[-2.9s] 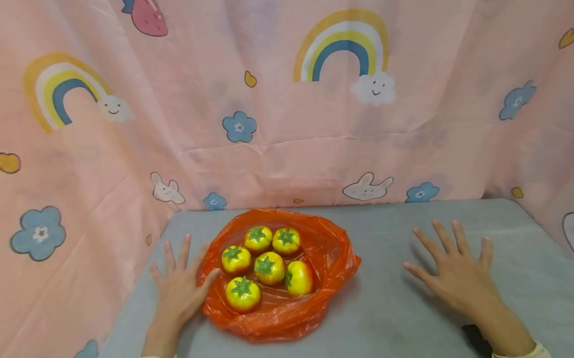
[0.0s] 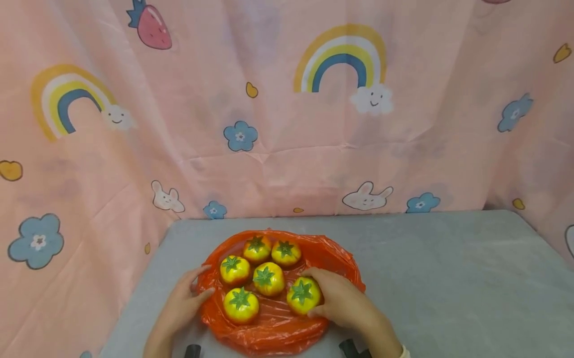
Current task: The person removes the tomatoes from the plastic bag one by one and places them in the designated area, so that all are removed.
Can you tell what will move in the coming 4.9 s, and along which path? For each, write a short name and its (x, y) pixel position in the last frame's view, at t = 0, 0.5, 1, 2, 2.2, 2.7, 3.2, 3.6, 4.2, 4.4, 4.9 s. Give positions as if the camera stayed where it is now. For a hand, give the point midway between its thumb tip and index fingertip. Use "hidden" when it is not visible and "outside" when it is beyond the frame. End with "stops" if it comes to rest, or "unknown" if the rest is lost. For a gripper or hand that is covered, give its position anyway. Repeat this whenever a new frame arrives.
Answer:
yellow-red tomato: (304, 294) (300, 286) (312, 276) (348, 255) (362, 253) (355, 266) (345, 272) (343, 269) (370, 258) stops
right hand: (310, 294) (307, 282) (318, 272) (354, 251) (367, 250) (362, 263) (351, 270) (350, 266) (376, 255) (379, 256) (382, 256)

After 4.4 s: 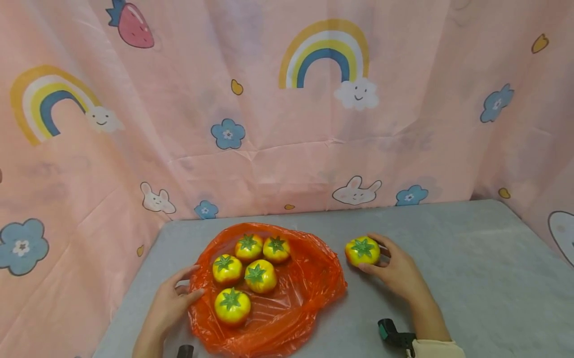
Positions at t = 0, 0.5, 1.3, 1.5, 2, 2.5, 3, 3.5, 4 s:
right hand: (370, 249) (372, 250) (373, 249) (374, 249) (372, 249) (368, 245) (311, 245) (268, 251) (262, 267)

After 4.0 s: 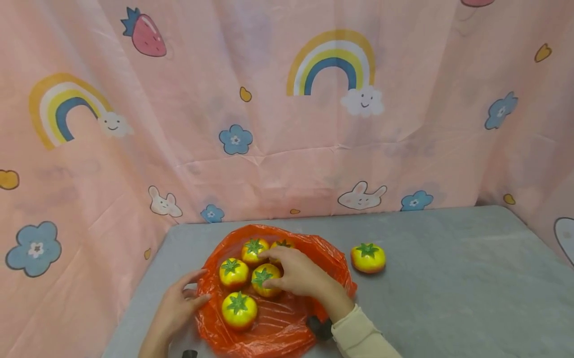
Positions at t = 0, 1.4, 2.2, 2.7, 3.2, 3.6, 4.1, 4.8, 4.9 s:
yellow-red tomato: (266, 280) (267, 282) (287, 276) (319, 275) (342, 278) (356, 275) (375, 262) (403, 251) (405, 252)
right hand: (269, 270) (272, 280) (293, 274) (323, 272) (347, 275) (359, 274) (379, 260) (409, 248) (411, 247)

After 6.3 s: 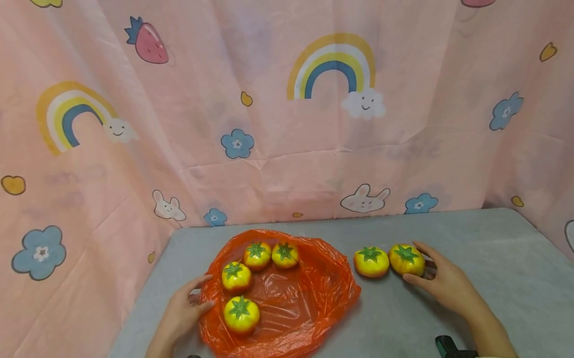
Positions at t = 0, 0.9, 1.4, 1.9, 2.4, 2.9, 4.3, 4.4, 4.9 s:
yellow-red tomato: (285, 256) (285, 256) (283, 255) (286, 256) (283, 267) (281, 274) (324, 279) (328, 281) (344, 286)
right hand: (413, 257) (321, 248) (279, 257) (293, 253) (290, 265) (288, 272) (330, 279) (335, 279) (349, 284)

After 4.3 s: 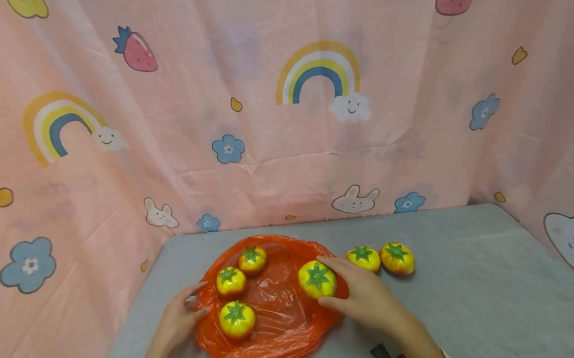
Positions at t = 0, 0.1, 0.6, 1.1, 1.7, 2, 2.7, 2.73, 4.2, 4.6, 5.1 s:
yellow-red tomato: (317, 279) (322, 281) (338, 285) (338, 284) (364, 266) (377, 258) (419, 247) (421, 246) (431, 258) stops
right hand: (323, 278) (328, 278) (342, 283) (344, 282) (368, 264) (382, 254) (426, 241) (428, 241) (438, 251) (437, 247) (364, 249)

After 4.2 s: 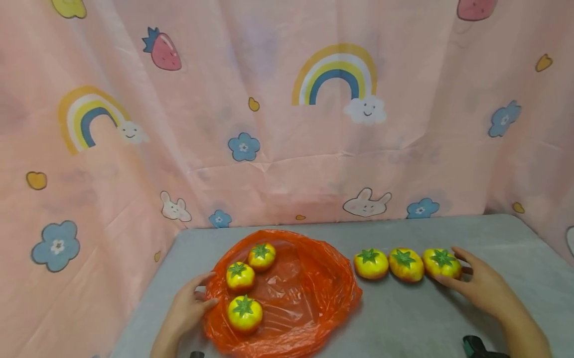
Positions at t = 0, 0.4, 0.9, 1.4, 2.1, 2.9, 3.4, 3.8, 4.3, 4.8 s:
yellow-red tomato: (245, 313) (245, 313) (245, 313) (245, 313) (245, 313) (245, 313) (245, 313) (245, 312) (269, 294) (276, 291)
right hand: (450, 258) (449, 254) (374, 251) (294, 272) (265, 292) (256, 285) (249, 302) (247, 307) (270, 291) (279, 289)

